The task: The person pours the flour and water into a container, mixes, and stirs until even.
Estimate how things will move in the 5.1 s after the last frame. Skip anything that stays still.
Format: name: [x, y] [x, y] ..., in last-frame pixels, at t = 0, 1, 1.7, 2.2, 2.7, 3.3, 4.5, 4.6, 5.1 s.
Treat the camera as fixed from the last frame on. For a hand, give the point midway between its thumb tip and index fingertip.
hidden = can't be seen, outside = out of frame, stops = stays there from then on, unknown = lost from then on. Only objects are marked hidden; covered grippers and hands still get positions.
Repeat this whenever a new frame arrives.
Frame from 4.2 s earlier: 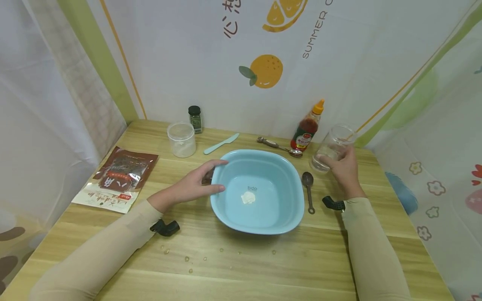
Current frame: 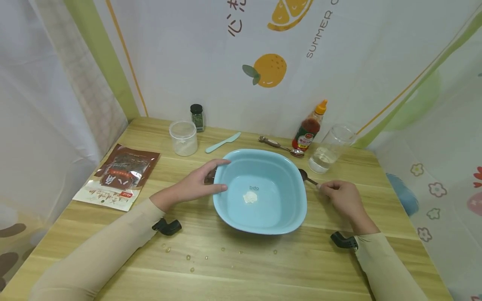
dark brown measuring spoon: [310, 180] [320, 169] [292, 166] [279, 179] [279, 183] [275, 199] [273, 194] [266, 198] [267, 186]
right hand: [320, 188] [334, 170] [306, 164] [287, 177] [285, 180] [279, 194] [275, 188] [272, 190] [273, 185]

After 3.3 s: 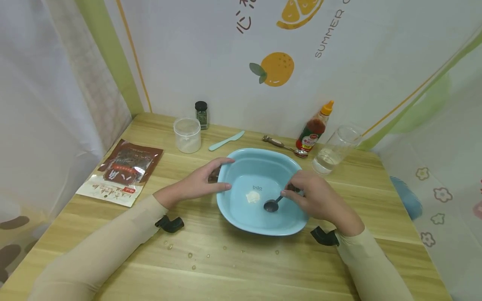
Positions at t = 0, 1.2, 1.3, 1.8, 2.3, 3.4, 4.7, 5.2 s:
dark brown measuring spoon: [279, 199] [277, 194] [270, 197] [271, 186] [277, 187] [263, 186] [261, 176] [268, 176]
right hand: [283, 195] [279, 188] [277, 191] [277, 185] [279, 184] [268, 183] [264, 172] [270, 172]

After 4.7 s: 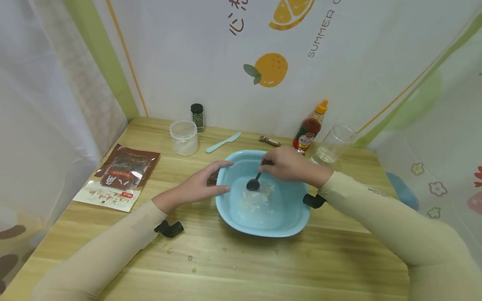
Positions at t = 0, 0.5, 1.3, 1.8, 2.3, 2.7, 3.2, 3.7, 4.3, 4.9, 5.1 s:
dark brown measuring spoon: [258, 176] [265, 176] [267, 174] [268, 176] [265, 185] [265, 183] [268, 177] [268, 181] [260, 178] [264, 185] [260, 178]
right hand: [261, 173] [267, 172] [271, 171] [270, 173] [269, 176] [269, 176] [271, 172] [272, 174] [266, 174] stops

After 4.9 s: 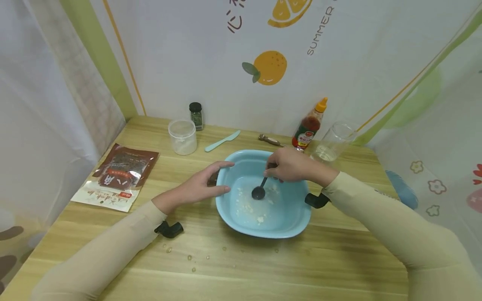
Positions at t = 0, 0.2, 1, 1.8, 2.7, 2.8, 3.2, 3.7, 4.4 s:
dark brown measuring spoon: [263, 184] [259, 177] [264, 191] [262, 189] [259, 184] [254, 189] [255, 173] [269, 197] [260, 189]
right hand: [265, 175] [263, 173] [265, 180] [264, 182] [261, 176] [259, 178] [260, 169] [270, 188] [263, 184]

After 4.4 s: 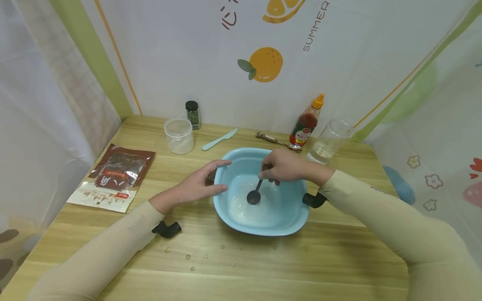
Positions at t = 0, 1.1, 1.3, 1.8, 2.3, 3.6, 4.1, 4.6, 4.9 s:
dark brown measuring spoon: [258, 187] [240, 186] [248, 176] [253, 171] [259, 173] [261, 168] [273, 176] [280, 187] [276, 189]
right hand: [261, 182] [245, 178] [250, 172] [256, 165] [264, 166] [263, 163] [276, 171] [279, 180] [277, 184]

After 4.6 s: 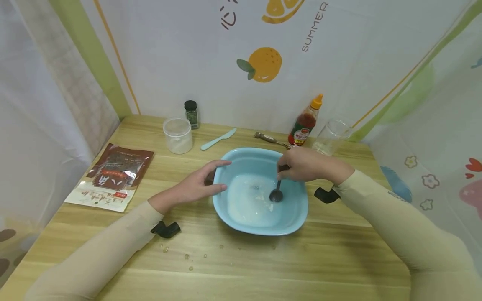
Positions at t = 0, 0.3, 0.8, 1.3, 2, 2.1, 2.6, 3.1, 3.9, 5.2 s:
dark brown measuring spoon: [279, 186] [275, 188] [273, 196] [267, 191] [279, 179] [279, 191] [269, 201] [264, 190] stops
right hand: [278, 180] [276, 183] [274, 183] [271, 179] [280, 174] [278, 180] [271, 188] [267, 184] stops

